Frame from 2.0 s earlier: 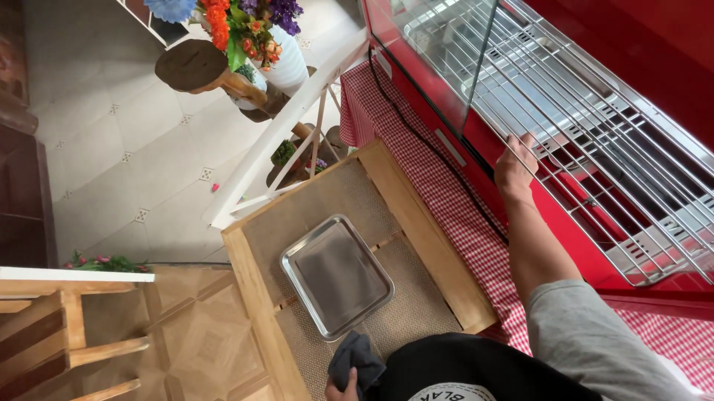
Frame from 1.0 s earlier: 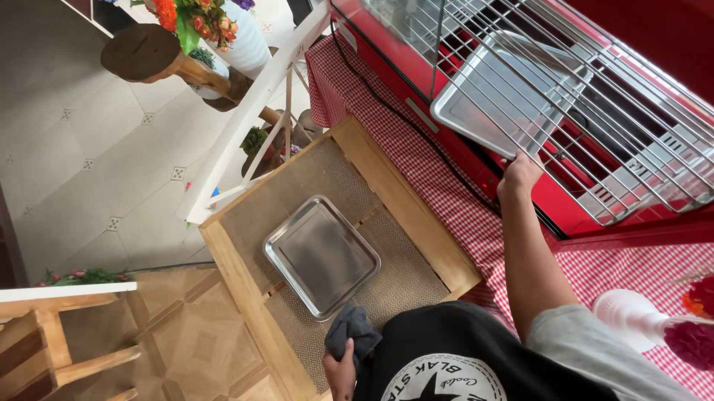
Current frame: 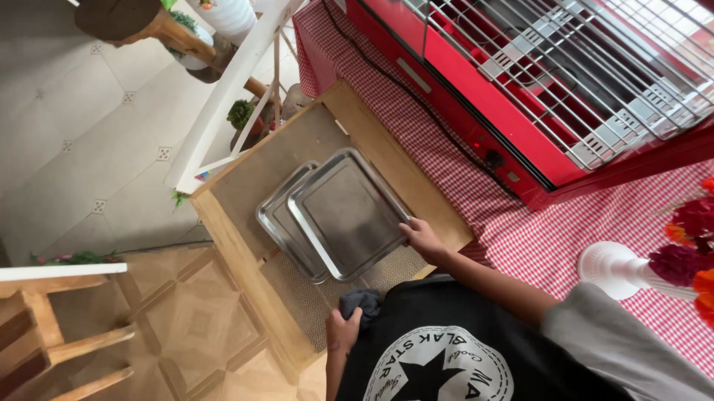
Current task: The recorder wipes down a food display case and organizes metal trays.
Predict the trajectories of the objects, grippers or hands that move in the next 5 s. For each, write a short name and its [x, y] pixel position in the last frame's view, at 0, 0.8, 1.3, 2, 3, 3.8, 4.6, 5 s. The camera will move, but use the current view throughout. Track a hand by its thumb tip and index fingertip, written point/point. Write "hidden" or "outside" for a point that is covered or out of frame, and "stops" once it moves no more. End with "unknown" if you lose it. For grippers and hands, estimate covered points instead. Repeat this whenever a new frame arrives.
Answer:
rectangular metal tray: [349, 214] [324, 219] [309, 225] stops
rectangular metal tray: outside outside outside outside outside outside [517, 31] [507, 75]
dark gray cloth: [360, 304] [353, 328] [352, 308] [386, 181] [393, 176] [393, 173] [390, 181] [385, 224]
left hand: [359, 308]/[347, 309] [349, 332]/[341, 330] [347, 308]/[343, 303] [385, 184]/[381, 179] [384, 175]/[377, 168] [387, 174]/[379, 166] [386, 178]/[380, 175] [377, 214]/[374, 207]
right hand: [399, 224]/[398, 230] [368, 218]/[373, 207] [381, 218]/[377, 220] [455, 94]/[454, 84] [408, 7]/[410, 11] outside/[467, 4] [559, 88]/[570, 85] [535, 137]/[539, 129]

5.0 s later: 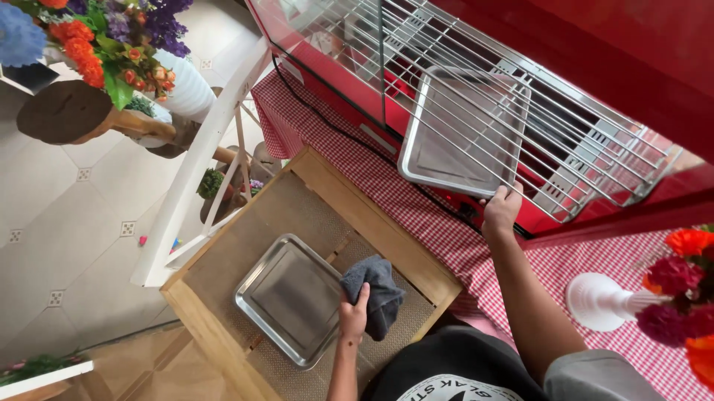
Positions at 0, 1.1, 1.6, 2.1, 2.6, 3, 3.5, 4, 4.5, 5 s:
rectangular metal tray: [465, 131] [316, 277] [307, 282] [303, 265] [303, 265] [303, 265] [303, 265] hidden hidden hidden
dark gray cloth: [375, 292] outside outside outside outside outside outside outside outside outside
left hand: [365, 284]/[360, 274] outside/[307, 398] outside outside outside outside outside outside outside outside
right hand: [503, 185]/[505, 176] [369, 286]/[368, 273] [356, 286]/[353, 281] [369, 286]/[372, 274] outside outside outside outside outside outside

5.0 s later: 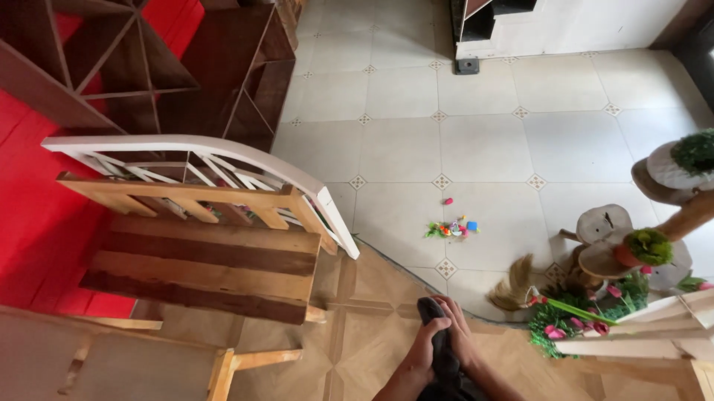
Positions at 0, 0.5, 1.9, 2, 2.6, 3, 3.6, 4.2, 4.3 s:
dark gray cloth: [438, 336] [444, 224] [429, 154] [428, 149] [427, 154] [410, 150] [407, 141] [416, 150] [416, 152]
left hand: [446, 322]/[453, 314] [439, 198]/[435, 202] [409, 149]/[417, 143] [406, 149]/[414, 134] [424, 162]/[418, 143] [416, 157]/[412, 137] [413, 147]/[415, 135] [415, 150]/[417, 143] [414, 155]/[417, 146]
right hand: [440, 316]/[430, 300] [450, 200]/[446, 204] [438, 163]/[438, 158] [441, 148]/[440, 144] [432, 155]/[428, 152] [439, 148]/[416, 152] [428, 110]/[407, 111] [422, 135]/[417, 135] [421, 137]/[418, 136]

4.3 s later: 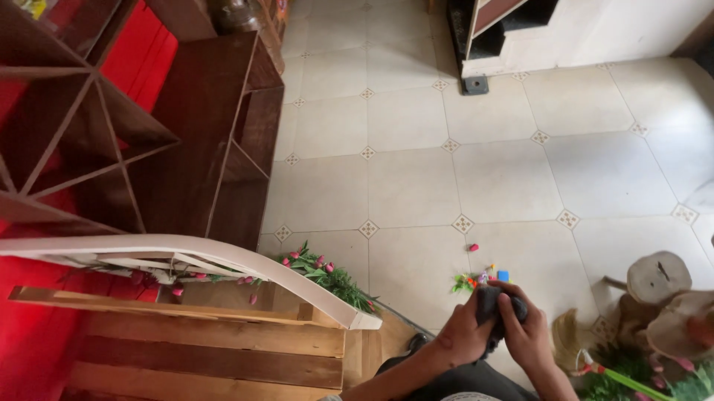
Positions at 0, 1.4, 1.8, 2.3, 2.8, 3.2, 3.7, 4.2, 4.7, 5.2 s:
dark gray cloth: [496, 311] [468, 285] [444, 282] [507, 325] [515, 313] [512, 317] [496, 305] [510, 297] [459, 309] [479, 288]
left hand: [495, 316]/[494, 295] [474, 284]/[479, 278] [451, 280]/[452, 280] [513, 322]/[513, 309] [526, 336]/[512, 297] [524, 325]/[510, 302] [503, 300]/[495, 273] [510, 328]/[490, 269] [428, 324]/[441, 270] [497, 331]/[487, 273]
right hand: [505, 294]/[495, 284] outside outside [526, 330]/[522, 316] [527, 298]/[527, 281] [531, 282]/[515, 278] [510, 291]/[498, 267] [503, 277]/[491, 281] [620, 229]/[599, 241] [505, 256]/[469, 227]

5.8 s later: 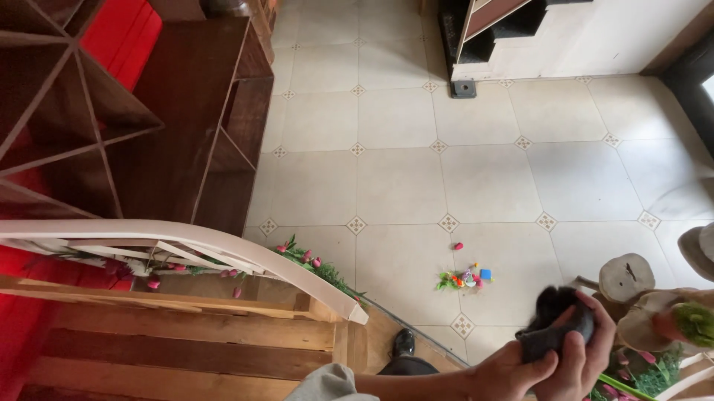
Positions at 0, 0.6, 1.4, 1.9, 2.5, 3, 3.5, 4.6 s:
dark gray cloth: [557, 324] outside outside outside hidden hidden hidden hidden
left hand: [553, 357]/[569, 339] outside outside outside outside unknown
right hand: [575, 331]/[582, 299] outside outside outside unknown

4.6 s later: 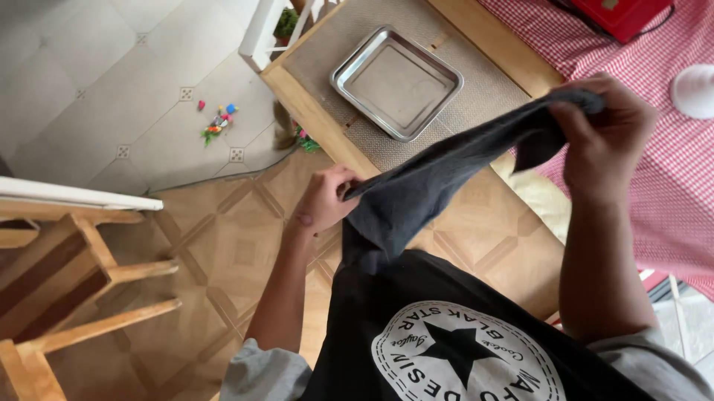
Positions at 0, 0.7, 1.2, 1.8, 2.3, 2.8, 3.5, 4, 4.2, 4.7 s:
dark gray cloth: [446, 173] [414, 156] [372, 148] [388, 145] [405, 163] [385, 184] [224, 232] [54, 182] [30, 155] outside
left hand: [360, 196]/[359, 183] [254, 186]/[250, 177] [206, 194]/[200, 192] [218, 173]/[223, 172] [289, 150]/[291, 154] [370, 192]/[368, 190] [188, 237]/[185, 228] [16, 216]/outside outside outside

